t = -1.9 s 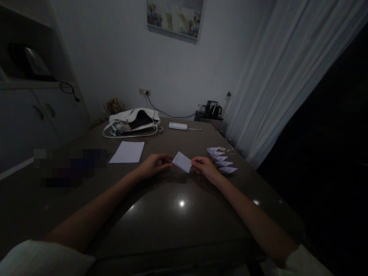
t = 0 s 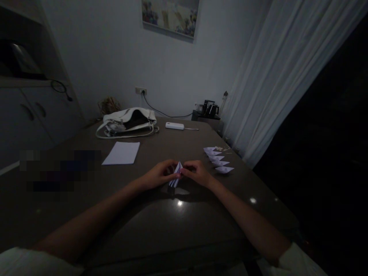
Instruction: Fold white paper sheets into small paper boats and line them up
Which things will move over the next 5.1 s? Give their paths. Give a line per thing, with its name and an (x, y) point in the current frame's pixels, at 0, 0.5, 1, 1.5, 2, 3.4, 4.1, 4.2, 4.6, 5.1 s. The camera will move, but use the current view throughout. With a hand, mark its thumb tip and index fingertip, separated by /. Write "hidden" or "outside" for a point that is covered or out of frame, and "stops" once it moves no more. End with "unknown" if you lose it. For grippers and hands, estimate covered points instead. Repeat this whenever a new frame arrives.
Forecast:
left hand: (180, 175)/(181, 167) (173, 164)/(177, 162) (178, 170)/(178, 171) (179, 171)/(175, 174) (174, 158)/(176, 167) (174, 163)/(172, 162) (171, 173)/(173, 172) (172, 176)/(173, 174) (170, 177)/(173, 177) (172, 179)/(174, 182)
right hand: (180, 170)/(182, 174) (182, 165)/(185, 166) (180, 168)/(181, 167) (182, 167)/(182, 169) (182, 165)/(183, 166) (182, 167)/(185, 169) (182, 175)/(175, 171) stops

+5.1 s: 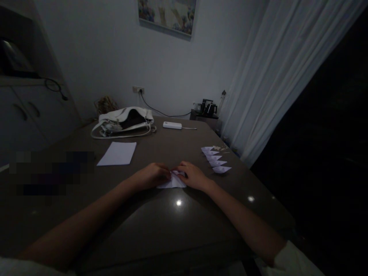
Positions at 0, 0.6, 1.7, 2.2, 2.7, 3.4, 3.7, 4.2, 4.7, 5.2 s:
right hand: (178, 175)/(171, 171) (179, 175)/(171, 172) (177, 175)/(173, 173) (177, 175)/(173, 172) (177, 175)/(172, 173) (174, 180)/(173, 174) (175, 179)/(172, 172) (172, 180)/(173, 175) stops

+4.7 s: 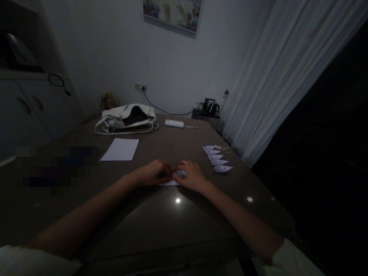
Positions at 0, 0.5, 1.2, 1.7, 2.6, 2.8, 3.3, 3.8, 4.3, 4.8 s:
left hand: (171, 179)/(174, 180) (168, 178)/(172, 177) (171, 170)/(171, 171) (163, 176)/(163, 176) (170, 176)/(172, 175) (172, 178)/(175, 175) (172, 178)/(176, 175) stops
right hand: (173, 177)/(174, 171) (173, 178)/(174, 171) (173, 178)/(174, 171) (173, 178)/(174, 171) (177, 174)/(183, 167) (179, 171)/(186, 169) (179, 172)/(179, 172) (178, 176)/(177, 176) (178, 179)/(177, 179) (178, 179)/(176, 180)

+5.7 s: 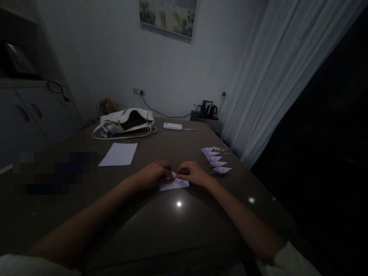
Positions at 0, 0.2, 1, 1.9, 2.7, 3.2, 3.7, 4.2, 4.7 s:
left hand: (170, 181)/(174, 181) (170, 181)/(174, 182) (170, 181)/(174, 181) (169, 182)/(172, 181) (171, 181)/(174, 182) (169, 189)/(176, 182) (170, 189)/(171, 185) (172, 190)/(170, 185) (173, 180)/(171, 183)
right hand: (176, 177)/(177, 175) (177, 180)/(177, 176) (178, 173)/(178, 173) (178, 177)/(184, 172) (182, 182)/(181, 177) (179, 190)/(176, 182) (178, 190)/(176, 183) (179, 184)/(176, 184) (177, 182)/(176, 181)

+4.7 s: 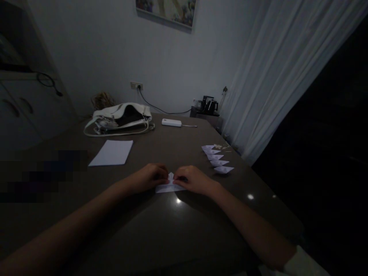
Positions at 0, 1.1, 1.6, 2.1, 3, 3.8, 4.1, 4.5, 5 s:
left hand: (170, 182)/(168, 184) (158, 182)/(160, 183) (170, 182)/(169, 183) (169, 183)/(168, 183) (172, 183)/(167, 177) (171, 183)/(166, 178) stops
right hand: (175, 183)/(174, 182) (177, 180)/(172, 183) (176, 182)/(170, 186) (191, 180)/(186, 184) (191, 178)/(185, 183) (183, 177)/(176, 167) (183, 178)/(179, 172) (183, 180)/(181, 176) (184, 172)/(184, 169)

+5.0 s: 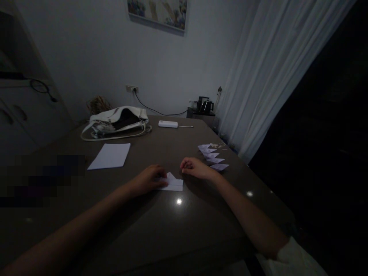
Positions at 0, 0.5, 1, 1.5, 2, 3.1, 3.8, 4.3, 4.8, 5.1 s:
folded white paper sheet: (171, 182) (171, 182) (169, 172) (170, 170) (170, 180) (170, 177) stops
left hand: (168, 183)/(166, 180) (168, 181)/(165, 181) (168, 172)/(165, 172) (167, 171)/(167, 163) (165, 186)/(166, 186) (166, 178)/(165, 179) (166, 178)/(168, 180) (168, 181)/(170, 186) (168, 182)/(167, 188) (165, 182)/(167, 188)
right hand: (182, 171)/(182, 169) (183, 162)/(183, 161) (175, 174)/(172, 164) (175, 172)/(174, 165) (177, 184)/(176, 183) (175, 179)/(175, 177) (175, 179)/(175, 178) (175, 179)/(175, 177) (172, 182)/(172, 179) (180, 181)/(181, 178)

